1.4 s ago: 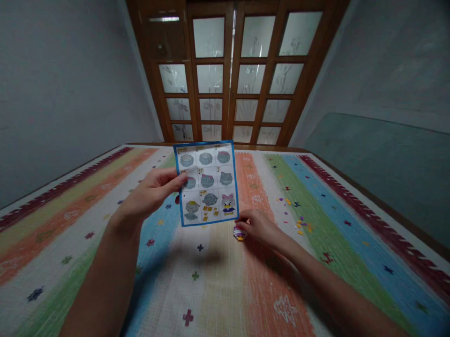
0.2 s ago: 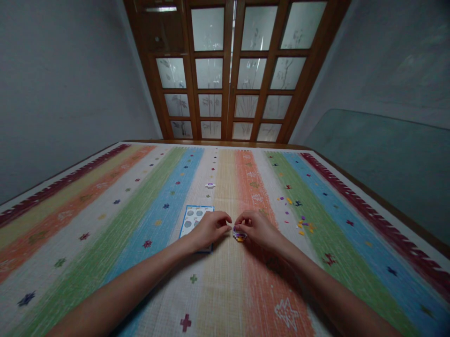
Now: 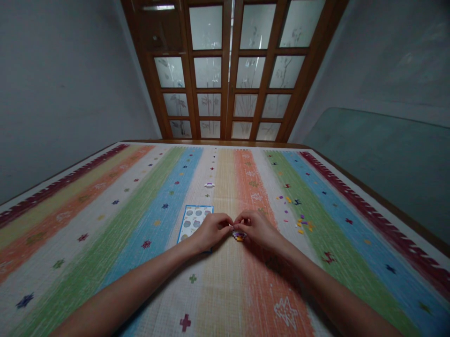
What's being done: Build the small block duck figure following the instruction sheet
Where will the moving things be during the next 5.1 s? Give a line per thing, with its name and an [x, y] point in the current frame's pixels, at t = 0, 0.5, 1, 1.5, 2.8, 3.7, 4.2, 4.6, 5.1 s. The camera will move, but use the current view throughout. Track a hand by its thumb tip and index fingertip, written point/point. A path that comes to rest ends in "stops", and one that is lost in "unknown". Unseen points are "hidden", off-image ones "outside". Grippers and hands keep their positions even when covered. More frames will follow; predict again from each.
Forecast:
left hand: [234, 227]/[235, 231] [234, 227]/[235, 229] [232, 228]/[234, 231] [232, 228]/[234, 231] [232, 228]/[237, 231] [233, 227]/[237, 231] [239, 231]/[241, 230] [242, 232]/[244, 229] [244, 232]/[247, 231]
right hand: [235, 225]/[234, 229] [239, 225]/[234, 227] [238, 230]/[233, 229] [237, 231]/[231, 231] [243, 230]/[239, 231] [276, 233]/[272, 235] [262, 230]/[255, 232] stops

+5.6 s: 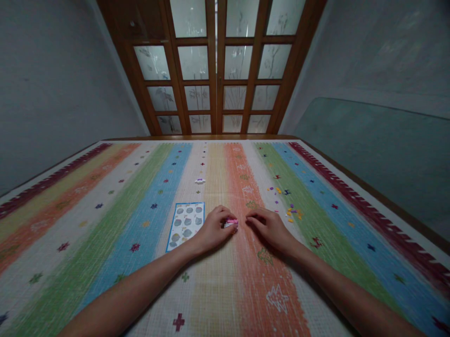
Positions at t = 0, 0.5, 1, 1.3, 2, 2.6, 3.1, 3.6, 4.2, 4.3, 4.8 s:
right hand: [248, 218]/[245, 221] [240, 221]/[236, 224] [240, 224]/[232, 226] [243, 226]/[235, 226] [241, 225]/[234, 226] [242, 224]/[234, 224] [242, 223]/[235, 226] [240, 220]/[237, 224] [239, 221]/[236, 224] [238, 221]/[236, 224] [237, 218]/[240, 228]

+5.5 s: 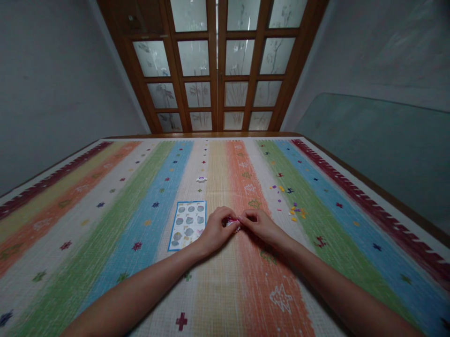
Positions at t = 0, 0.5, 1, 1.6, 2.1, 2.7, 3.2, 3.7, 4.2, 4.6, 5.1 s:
block duck head with pink bow: [233, 224] [234, 223] [234, 225] [233, 223] [237, 222] [249, 233] [251, 237] [251, 241] [247, 232] [246, 227] [247, 222]
left hand: [238, 223]/[238, 224] [237, 223]/[236, 221] [238, 224]/[236, 224] [239, 228]/[236, 223] [240, 229]/[244, 218] [247, 237]/[258, 229] [246, 244]/[259, 234] [248, 250]/[258, 237] [254, 243]/[255, 221] [260, 241]/[251, 219] [254, 246]/[244, 209]
right hand: [234, 217]/[244, 227] [241, 219]/[237, 220] [242, 224]/[237, 226] [241, 223]/[235, 224] [253, 225]/[243, 223] [273, 250]/[263, 242] [283, 262]/[266, 253] [296, 278]/[256, 256] [276, 241]/[264, 228] [256, 245]/[251, 213] [257, 231]/[252, 209]

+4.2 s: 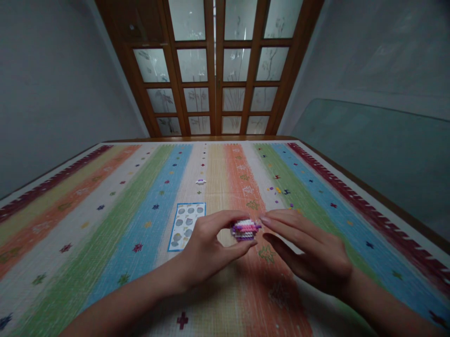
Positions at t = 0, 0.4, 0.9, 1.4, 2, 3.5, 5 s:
block duck head with pink bow: [245, 230] [244, 225] [245, 221] [246, 228] [250, 242] [254, 246] [247, 230]
left hand: [252, 241]/[252, 220] [257, 238]/[249, 218] [252, 243]/[242, 208] [251, 253]/[248, 219] [251, 266]/[261, 227] [249, 267]/[265, 235] [252, 255]/[252, 217]
right hand: [272, 237]/[260, 224] [254, 243]/[249, 212] [254, 230]/[250, 208] [265, 223]/[250, 216] [285, 244]/[266, 243] [291, 260]/[269, 257] [269, 241]/[267, 212]

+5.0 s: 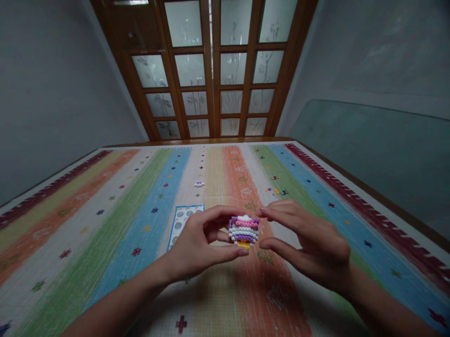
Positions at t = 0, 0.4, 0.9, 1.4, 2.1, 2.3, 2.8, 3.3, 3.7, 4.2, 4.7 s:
blue-bordered instruction sheet: [186, 227] [186, 227] [186, 227] [186, 227] [186, 227] [186, 227] [188, 233] [225, 240] hidden [225, 191] [229, 192]
block duck head with pink bow: [243, 231] [242, 227] [240, 220] [236, 216] [230, 218] [229, 219] [228, 205] hidden hidden hidden hidden
left hand: [248, 256]/[248, 218] [247, 249]/[244, 215] [245, 241]/[241, 212] [241, 231]/[239, 211] [229, 229]/[226, 211] [204, 218]/[200, 203] [190, 213]/[187, 211] [215, 201]/[210, 198] [212, 193]/[201, 204] [209, 204]/[197, 220] [210, 210]/[195, 231]
right hand: [264, 242]/[260, 213] [253, 238]/[245, 211] [249, 237]/[247, 198] [240, 222]/[235, 201] [233, 225]/[228, 208] [233, 231]/[230, 202] [230, 211]/[229, 191] [229, 210]/[234, 222] [246, 192]/[251, 209] [253, 180]/[261, 201] [259, 181]/[266, 203]

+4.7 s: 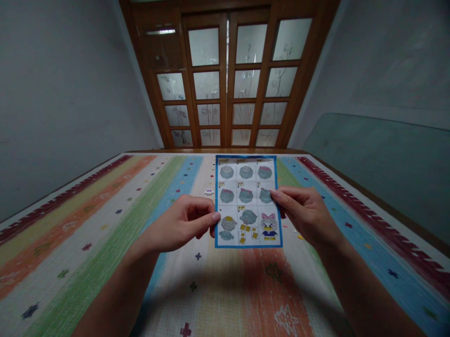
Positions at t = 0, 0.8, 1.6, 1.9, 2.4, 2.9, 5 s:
blue-bordered instruction sheet: [247, 200] [248, 203] [246, 203] [246, 203] [246, 203] [246, 204] [183, 162]
left hand: [223, 217]/[209, 236] [224, 221]/[208, 238] [222, 220]/[206, 237] [221, 221]/[206, 239] [221, 222]/[205, 238] [222, 222]/[206, 237] [184, 180]/[175, 195]

